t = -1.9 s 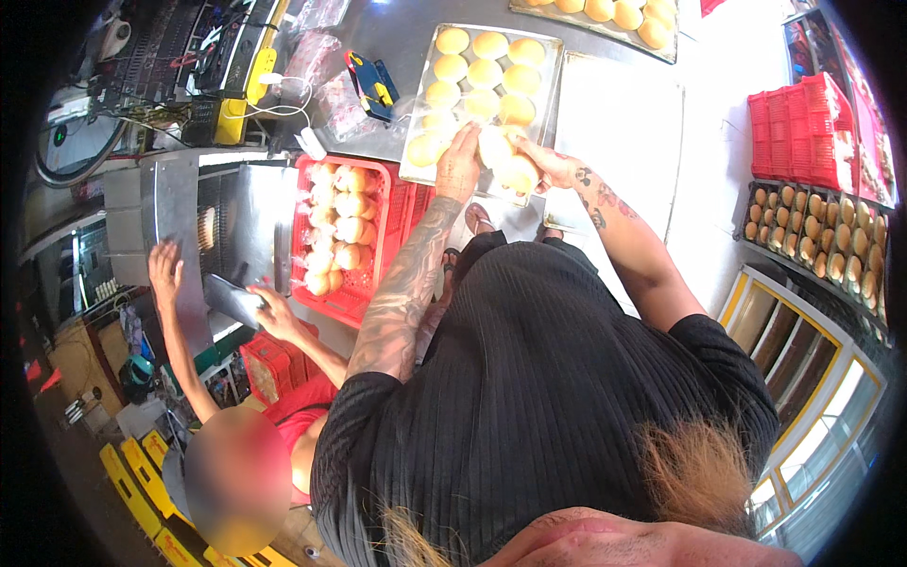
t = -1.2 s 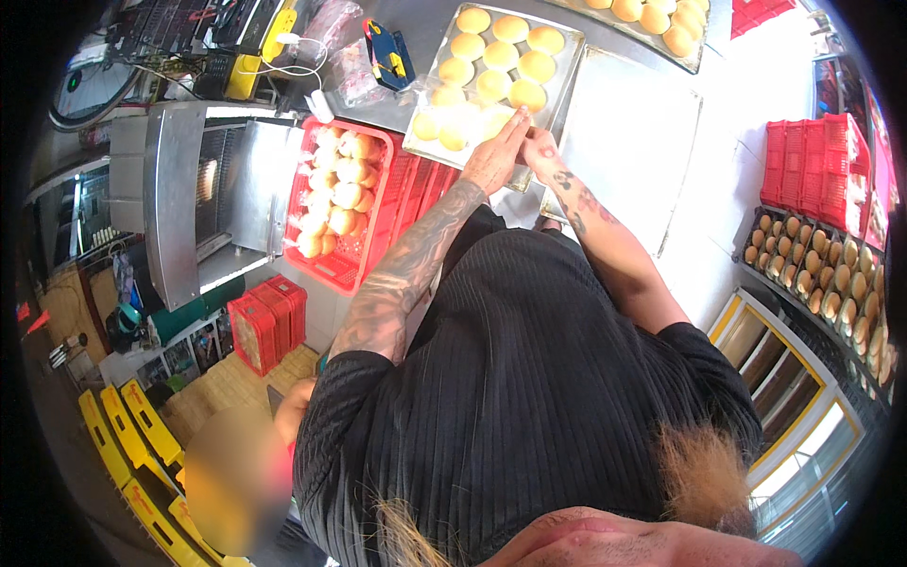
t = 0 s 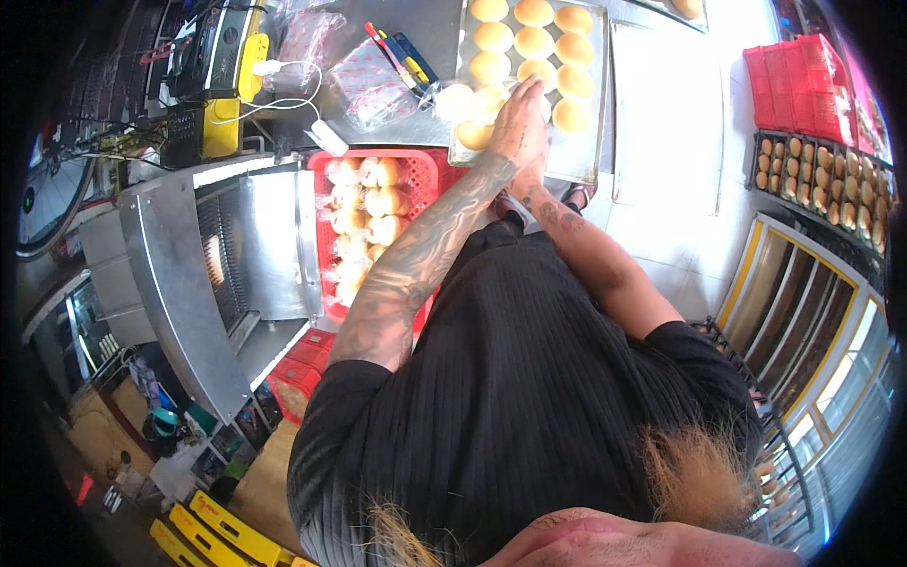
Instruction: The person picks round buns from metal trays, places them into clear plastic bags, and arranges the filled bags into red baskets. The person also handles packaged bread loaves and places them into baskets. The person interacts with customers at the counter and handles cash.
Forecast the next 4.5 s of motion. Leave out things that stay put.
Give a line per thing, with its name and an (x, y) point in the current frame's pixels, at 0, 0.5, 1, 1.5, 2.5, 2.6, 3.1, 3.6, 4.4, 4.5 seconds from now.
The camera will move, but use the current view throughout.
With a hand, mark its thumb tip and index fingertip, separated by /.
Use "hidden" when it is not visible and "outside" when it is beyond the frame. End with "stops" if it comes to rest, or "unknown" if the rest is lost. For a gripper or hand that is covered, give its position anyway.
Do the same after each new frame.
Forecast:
clear plastic bag of buns: (480, 103) (477, 87) (470, 76) (474, 78) (550, 98) (543, 94) (525, 97) (484, 125) (446, 142) (425, 139)
pair of round buns: (478, 135) (469, 122) (540, 142) hidden hidden hidden hidden hidden hidden hidden
left hand: (536, 113)/(541, 82) (537, 101)/(537, 60) (513, 106)/(522, 63) (534, 119)/(540, 74) (604, 118)/(583, 58) (572, 170)/(576, 125) (549, 178)/(491, 126) (430, 112)/(439, 103) (427, 97)/(442, 106) (421, 88)/(433, 102)
right hand: (493, 151)/(514, 116) (461, 133)/(480, 103) (549, 138)/(550, 129) (529, 117)/(533, 101) (588, 65)/(557, 61) (626, 40)/(596, 55) (555, 28)/(532, 49) (444, 84)/(445, 76) (439, 108)/(442, 95) (431, 86)/(435, 78)

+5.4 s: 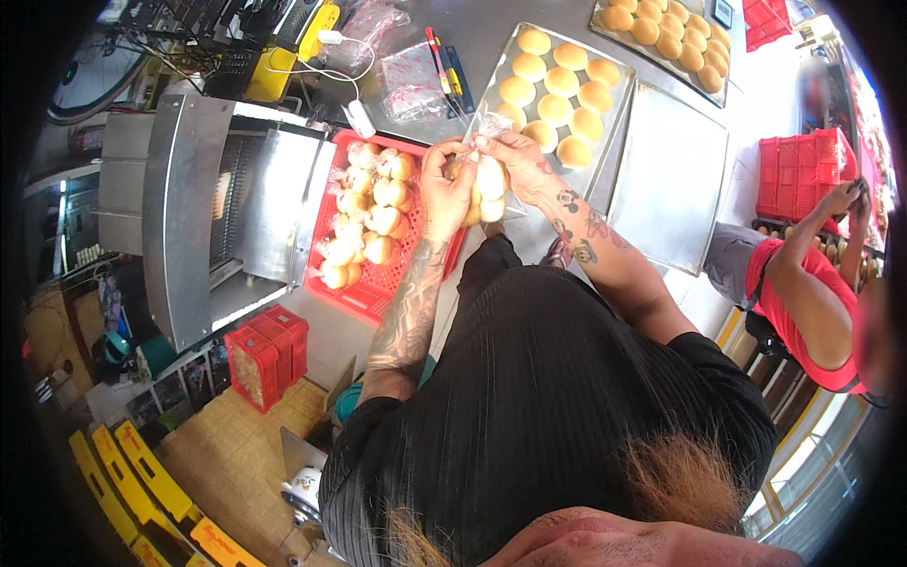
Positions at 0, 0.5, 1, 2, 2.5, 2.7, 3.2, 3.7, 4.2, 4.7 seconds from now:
clear plastic bag of buns: (483, 184) (531, 202) (475, 202) (350, 260) (350, 260) hidden hidden hidden hidden hidden
left hand: (474, 156)/(467, 148) (532, 194)/(528, 188) (442, 208)/(437, 198) (367, 255)/(367, 259) (503, 225)/(497, 227) (513, 269)/(508, 267) (551, 263)/(549, 261) (563, 259)/(558, 264) (626, 274)/(618, 275) (684, 261)/(674, 262)
right hand: (482, 141)/(474, 142) (541, 187)/(533, 184) (448, 193)/(445, 193) (554, 247)/(560, 238) (625, 336)/(623, 337) (639, 348)/(637, 348) (659, 349)/(656, 350) (685, 326)/(683, 325) (705, 326)/(702, 325) (734, 321)/(729, 321)

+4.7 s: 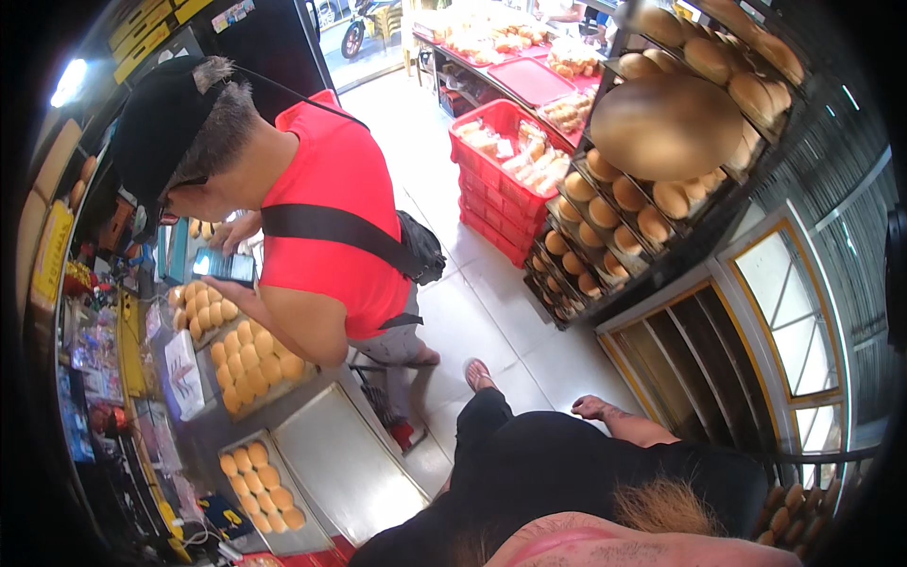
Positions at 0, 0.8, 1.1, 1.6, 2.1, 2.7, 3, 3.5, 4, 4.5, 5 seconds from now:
white plastic carrier bag: hidden hidden hidden hidden hidden outside outside outside outside (454, 2) (460, 18)
left hand: (466, 451)/(465, 455) (419, 302)/(418, 305) (388, 266)/(389, 274) (362, 171)/(369, 182) (392, 41)/(391, 42) outside outside outside outside (440, 3)/(450, 10) (451, 30)/(455, 35)
right hand: (570, 412)/(573, 410) (458, 207)/(457, 210) (440, 148)/(439, 150) (462, 145)/(464, 150) (443, 87)/(444, 92) (453, 33)/(455, 37) (455, 36)/(458, 40) (456, 21)/(460, 25) (448, 9)/(449, 10) (482, 25)/(481, 29) (484, 30)/(487, 36)

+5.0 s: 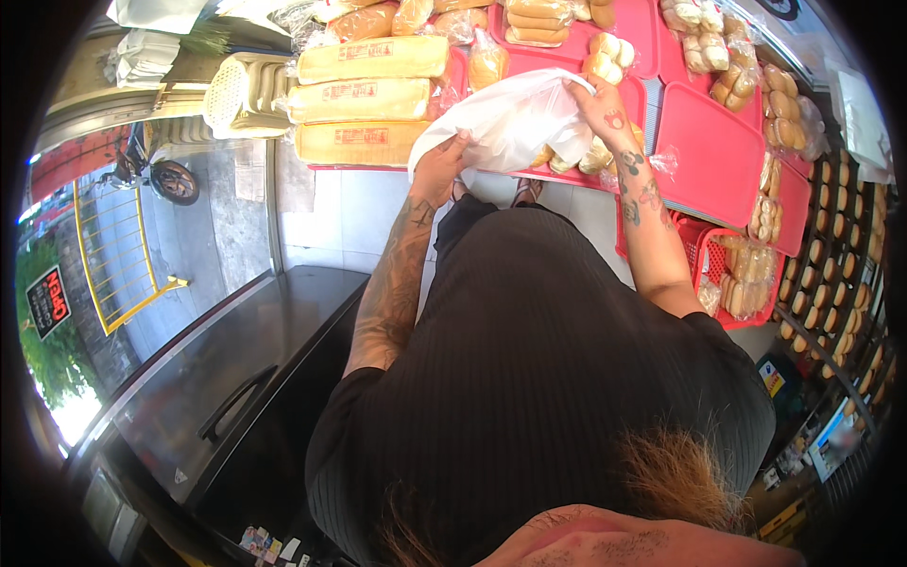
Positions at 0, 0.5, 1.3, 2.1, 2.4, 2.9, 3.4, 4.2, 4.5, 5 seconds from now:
white plastic carrier bag: (510, 122) (514, 108) (441, 126) (339, 163) (315, 158) (325, 138) (325, 138) (360, 121) (389, 140) (389, 162)
long packaged bread loaf: (374, 60) (374, 60) (374, 60) (374, 60) (373, 65) (414, 62) (429, 57) (402, 135) (416, 139) (431, 136)
left hand: (467, 134)/(471, 125) (449, 128)/(453, 120) (403, 133)/(401, 114) (329, 222)/(298, 201) (302, 223)/(271, 202) (311, 186)/(280, 160) (313, 170)/(284, 148) (422, 181)/(432, 109) (348, 172)/(308, 105) (307, 192)/(289, 165)
right hand: (566, 83)/(567, 83) (481, 134)/(486, 138) (518, 92)/(498, 78) (396, 87)/(376, 40) (431, 83)/(393, 49) (445, 67)/(409, 23) (490, 50)/(458, 8) (454, 80)/(425, 107) (471, 82)/(433, 110) (501, 129)/(492, 131)

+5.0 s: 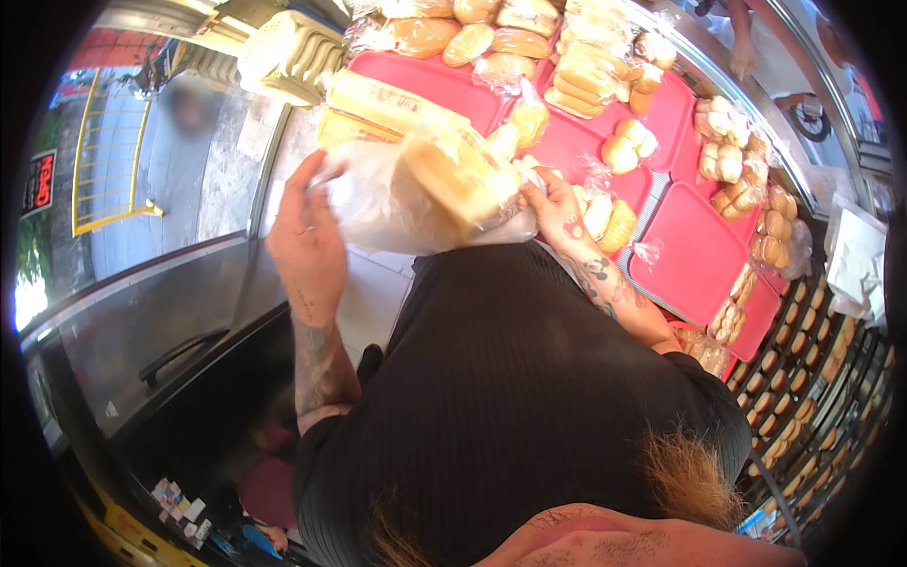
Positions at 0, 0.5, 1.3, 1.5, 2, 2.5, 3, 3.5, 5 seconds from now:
white plastic carrier bag: (414, 196) (510, 114) (678, 124) (664, 93) (683, 44) outside outside (754, 5) hidden
long packaged bread loaf: (453, 177) (520, 85) (658, 112) (644, 69) (677, 30) outside outside outside hidden
pink banknote with coins: hidden hidden hidden (813, 42) (793, 154) (753, 238) (725, 344) (706, 376) (649, 479)
left hand: (326, 192)/(318, 159) (601, 244)/(590, 98) (689, 64)/(682, 59) (674, 22)/(663, 19) outside unknown
right hand: (515, 186)/(505, 184) (533, 187)/(571, 94) (735, 47)/(729, 28) unknown

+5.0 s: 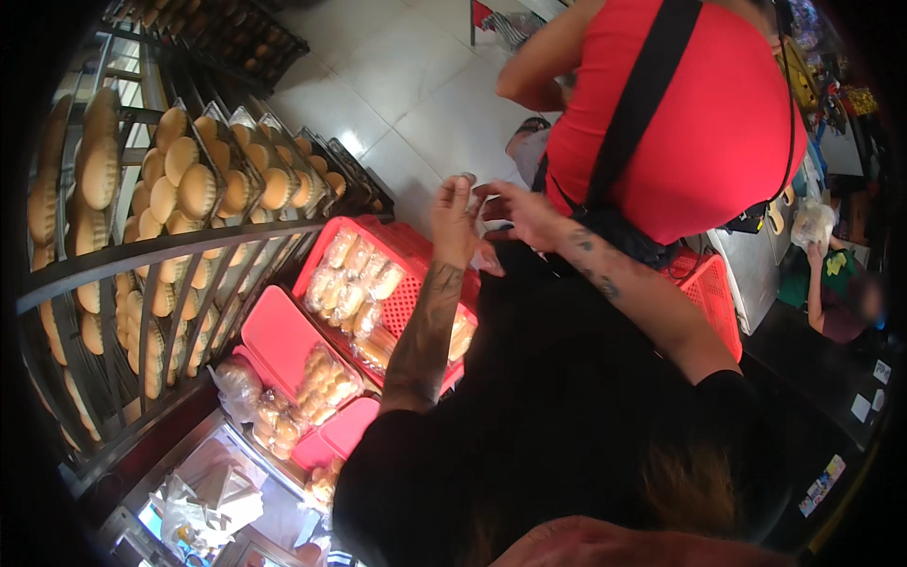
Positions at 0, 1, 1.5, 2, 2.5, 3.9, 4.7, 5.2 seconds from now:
pink banknote with coins: (479, 234) (421, 128) outside outside outside outside hidden hidden
left hand: (470, 189)/(476, 190) (406, 104)/(409, 108) outside outside outside unknown
right hand: (496, 196)/(480, 205) (433, 145)/(440, 148) outside outside outside outside outside outside

